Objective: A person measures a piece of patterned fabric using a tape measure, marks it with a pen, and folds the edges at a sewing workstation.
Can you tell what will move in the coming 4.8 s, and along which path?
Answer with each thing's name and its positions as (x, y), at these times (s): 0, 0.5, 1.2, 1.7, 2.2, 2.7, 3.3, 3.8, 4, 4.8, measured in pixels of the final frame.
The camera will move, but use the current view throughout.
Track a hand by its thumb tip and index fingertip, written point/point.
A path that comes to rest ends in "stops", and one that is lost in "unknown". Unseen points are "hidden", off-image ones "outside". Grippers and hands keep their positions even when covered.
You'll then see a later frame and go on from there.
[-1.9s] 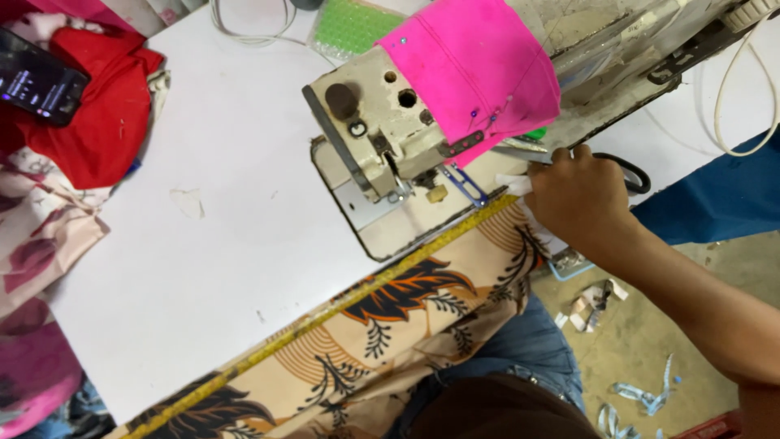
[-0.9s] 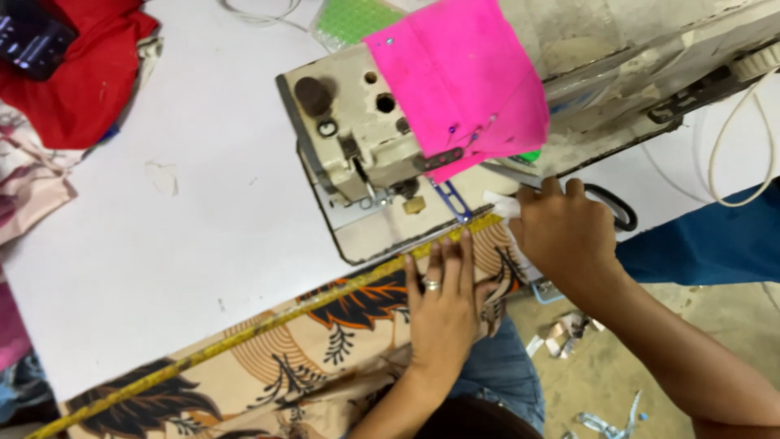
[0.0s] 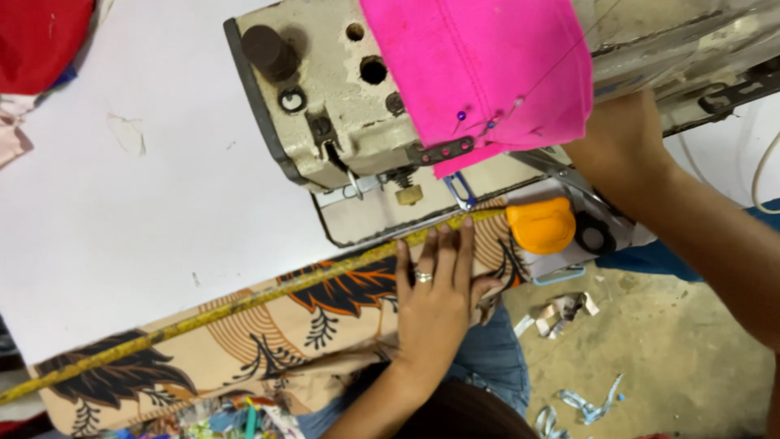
orange tape measure: (541, 226) (537, 225) (535, 235) (534, 220) (529, 224) (524, 240) (458, 222) (525, 240) (527, 241) (519, 239)
dark pen: hidden hidden (579, 206) (656, 150) (564, 164) (534, 193) (525, 191) (532, 191) (525, 189) (521, 193)
white fabric strip: (636, 234) (634, 218) (489, 224) (624, 227) (607, 214) (588, 199) stops
left hand: (503, 278)/(466, 222) (496, 274)/(461, 222) (492, 268)/(456, 227) (493, 270)/(458, 223) (490, 267)/(458, 222) stops
right hand: (574, 110)/(566, 103) (526, 125)/(530, 112) (521, 197)/(522, 217) (555, 129)/(563, 120) (494, 172)/(502, 202) (482, 200)/(480, 211) (474, 198)/(477, 208) (475, 194)/(478, 205) (475, 199)/(477, 212) (482, 201)/(488, 212)

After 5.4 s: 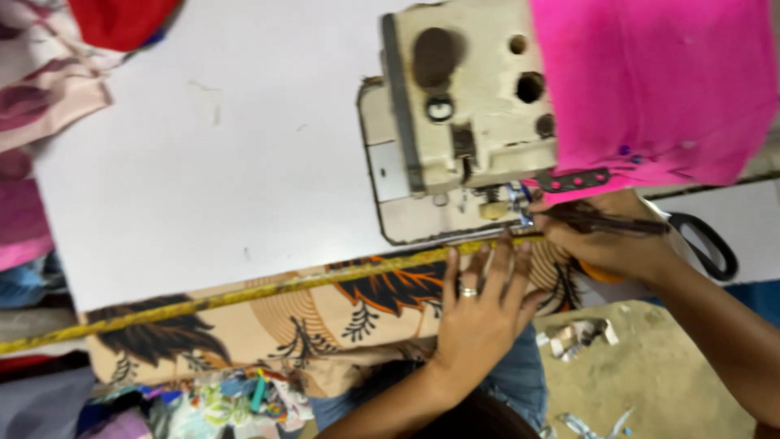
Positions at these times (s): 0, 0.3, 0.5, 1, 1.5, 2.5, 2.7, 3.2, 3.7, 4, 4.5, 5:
orange tape measure: (597, 268) (598, 270) (595, 272) (522, 246) (519, 245) (581, 261) (582, 254) (617, 267) (683, 309) (648, 223) (600, 173) (600, 173)
dark pen: (600, 221) (602, 225) (602, 228) (596, 234) (591, 233) (603, 269) (604, 264) (642, 281) (773, 351) (676, 238) (606, 248) (579, 270)
left hand: (548, 290)/(526, 245) (550, 287)/(529, 246) (551, 287)/(529, 246) (550, 288)/(530, 245) (548, 288)/(529, 247) (550, 296)/(528, 253) (550, 299)/(527, 255) (538, 296)/(532, 275) (497, 259)/(493, 236) (518, 251)/(494, 226) (515, 253)/(501, 247) (506, 246)/(499, 250)
right hand: (543, 220)/(538, 208) (553, 228)/(547, 236) (554, 231)/(546, 239) (547, 231)/(541, 238) (547, 230)/(541, 239) (560, 292)/(559, 226) (564, 275)/(568, 225) (578, 274)/(616, 232) (742, 289)/(680, 241) (615, 214)/(644, 184) (547, 225)/(559, 205) (542, 245)/(544, 246)

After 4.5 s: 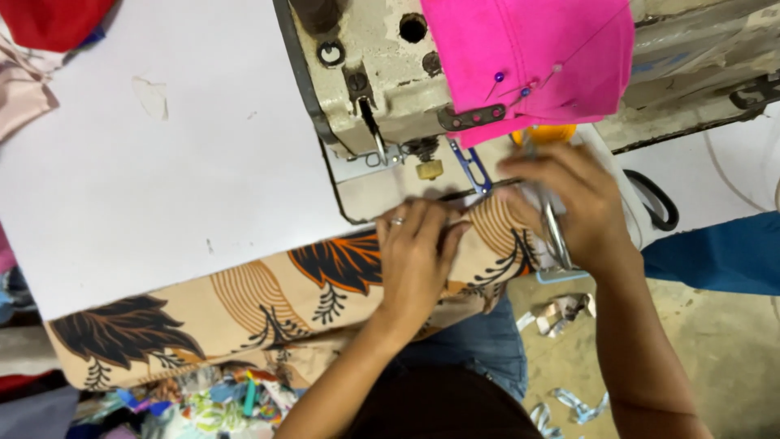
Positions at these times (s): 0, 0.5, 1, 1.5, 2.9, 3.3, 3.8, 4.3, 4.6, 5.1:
dark pen: (547, 207) (529, 233) (522, 239) (524, 241) (544, 234) (548, 239) (539, 247) (548, 246) (537, 250) (544, 248)
left hand: (468, 223)/(455, 219) (457, 217)/(452, 221) (462, 218)/(454, 220) (465, 238)/(467, 228) (466, 220)/(464, 216) (464, 218)/(460, 214) (459, 222)/(456, 202) (457, 229)/(466, 221) stops
right hand: (494, 192)/(502, 171) (493, 214)/(495, 214) (498, 213)/(494, 218) (500, 220)/(500, 225) (506, 207)/(496, 203) (486, 222)/(491, 220) (486, 218)/(487, 225) stops

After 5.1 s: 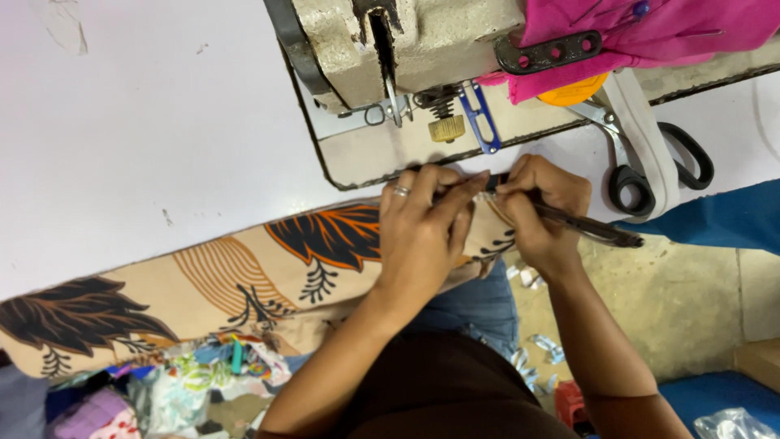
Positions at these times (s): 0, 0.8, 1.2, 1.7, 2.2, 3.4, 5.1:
beige leaf-patterned fabric: (278, 280) (284, 279) (288, 285) (289, 290) (286, 290) outside outside
dark pen: (567, 218) (562, 218) (563, 218) (607, 194) (627, 238) (498, 423) (315, 397)
left hand: (468, 197)/(484, 185) (472, 198)/(488, 184) (474, 202)/(491, 186) (485, 207)/(491, 185) (511, 195)/(510, 163) unknown
right hand: (500, 185)/(503, 195) (502, 182)/(500, 194) (503, 182)/(502, 193) (537, 179)/(537, 179) (601, 187)/(603, 161) (383, 368)/(395, 364) (265, 376)/(251, 373)

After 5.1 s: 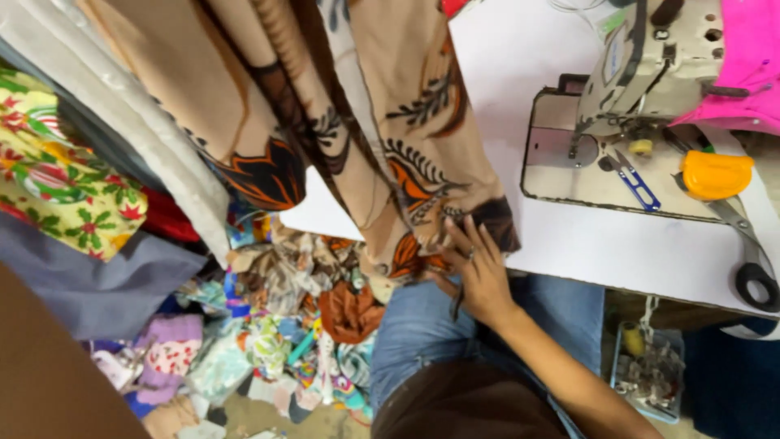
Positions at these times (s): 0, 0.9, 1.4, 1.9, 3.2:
beige leaf-patterned fabric: (347, 128) (281, 117) (416, 193) (488, 273) (470, 252)
orange tape measure: (715, 174) (715, 174) (715, 174) (715, 174) (710, 191)
dark pen: (459, 296) (505, 291) hidden hidden (736, 254)
left hand: (98, 55)/(93, 71) (120, 136)/(116, 145) unknown
right hand: (432, 269)/(440, 250) (465, 268)/(466, 257) outside unknown

